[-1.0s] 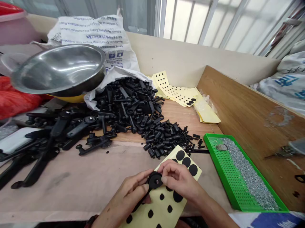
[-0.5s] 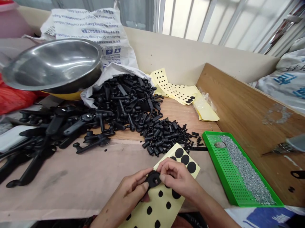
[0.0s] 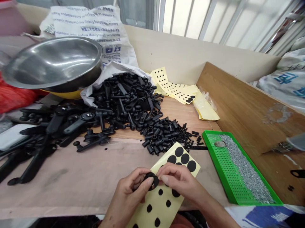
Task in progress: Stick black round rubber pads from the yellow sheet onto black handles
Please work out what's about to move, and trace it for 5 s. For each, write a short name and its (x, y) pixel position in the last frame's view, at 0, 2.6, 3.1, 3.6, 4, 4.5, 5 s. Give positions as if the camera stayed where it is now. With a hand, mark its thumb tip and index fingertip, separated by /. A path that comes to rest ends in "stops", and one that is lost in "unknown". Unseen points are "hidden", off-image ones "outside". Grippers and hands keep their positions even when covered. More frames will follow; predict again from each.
yellow sheet of black pads: (160, 201) hidden hidden (168, 171) (160, 188) (157, 192) (156, 192)
bunch of black crank handles: (48, 134) hidden (80, 137) (75, 138) (69, 140) stops

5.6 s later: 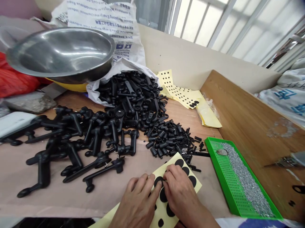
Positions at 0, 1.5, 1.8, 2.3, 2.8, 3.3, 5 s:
yellow sheet of black pads: (159, 203) hidden (155, 209) stops
black crank handle: (104, 172) hidden (139, 195) (147, 189) (147, 190) (148, 189) (145, 190)
black round rubber pad: (159, 182) hidden hidden (161, 179) (159, 181) (159, 180) (150, 190)

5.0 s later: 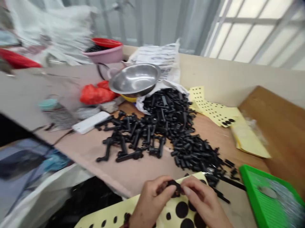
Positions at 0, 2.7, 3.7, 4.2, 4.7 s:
yellow sheet of black pads: (164, 212) (149, 207) (153, 215) (168, 202) (185, 188)
black round rubber pad: (182, 210) (182, 210) (183, 212) (187, 208) (191, 203)
right hand: (185, 189)/(182, 196) (188, 209)/(187, 217) (192, 212)/(192, 220) unknown

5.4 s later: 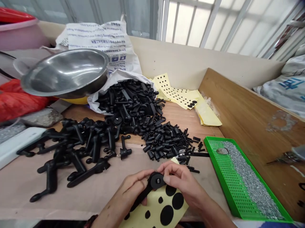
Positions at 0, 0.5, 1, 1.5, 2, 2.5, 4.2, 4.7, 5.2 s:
yellow sheet of black pads: (155, 209) (155, 209) (155, 209) (155, 209) (155, 209) (139, 220) hidden hidden (155, 205)
black crank handle: (146, 191) (146, 193) (146, 189) (142, 190) (127, 227) hidden hidden hidden hidden
black crank handle: (124, 149) (124, 149) (124, 149) (124, 149) (124, 149) (124, 149) (124, 150) (129, 153) (135, 156)
black round rubber pad: (157, 181) (155, 183) (154, 184) (150, 187) (137, 219) hidden hidden hidden hidden
black round rubber pad: (167, 215) (167, 215) (167, 215) (167, 215) (167, 215) (166, 216) hidden hidden (168, 176)
left hand: (150, 178)/(158, 174) (152, 182)/(162, 178) (156, 181)/(158, 179) (151, 186)/(151, 182) (135, 225)/(140, 207) unknown
right hand: (164, 180)/(168, 183) (161, 182)/(167, 184) (161, 184)/(165, 187) (166, 176)/(159, 177) (145, 208)/(134, 208) (176, 211)/(173, 217) unknown

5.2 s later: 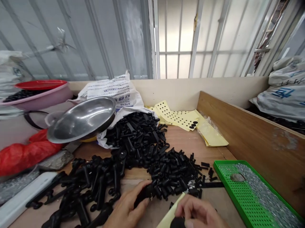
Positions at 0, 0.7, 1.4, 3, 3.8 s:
yellow sheet of black pads: (173, 214) (173, 214) (173, 214) outside outside
black crank handle: (142, 196) outside outside hidden hidden
black round rubber pad: (178, 223) (168, 224) (168, 226) hidden hidden
left hand: (145, 200)/(152, 183) (163, 215)/(175, 217) (168, 225)/(175, 216) outside (163, 178)/(167, 179)
right hand: (186, 226)/(191, 227) (175, 223)/(180, 222) (175, 226)/(180, 225) (186, 224)/(181, 226) (187, 223)/(183, 225)

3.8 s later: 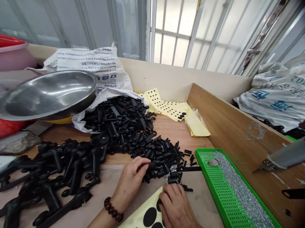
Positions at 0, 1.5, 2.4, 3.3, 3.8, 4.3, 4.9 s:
yellow sheet of black pads: (145, 215) outside outside stops
black crank handle: (67, 209) (67, 209) (101, 211) (130, 217) (130, 218) (128, 221) (122, 227)
black round rubber pad: (150, 217) (150, 217) (142, 223) (143, 208) (143, 210) (140, 215) (134, 218)
left hand: (147, 164)/(151, 165) outside/(152, 217) (110, 210)/(113, 196) (139, 216)/(143, 201) (137, 216)/(143, 201) (140, 215)/(146, 203) (136, 218)/(138, 210)
right hand: (166, 202)/(161, 204) (160, 211)/(157, 220) (151, 217)/(155, 223) (150, 206)/(154, 209) (148, 209)/(153, 212) (147, 217)/(150, 220) (147, 207)/(142, 214)

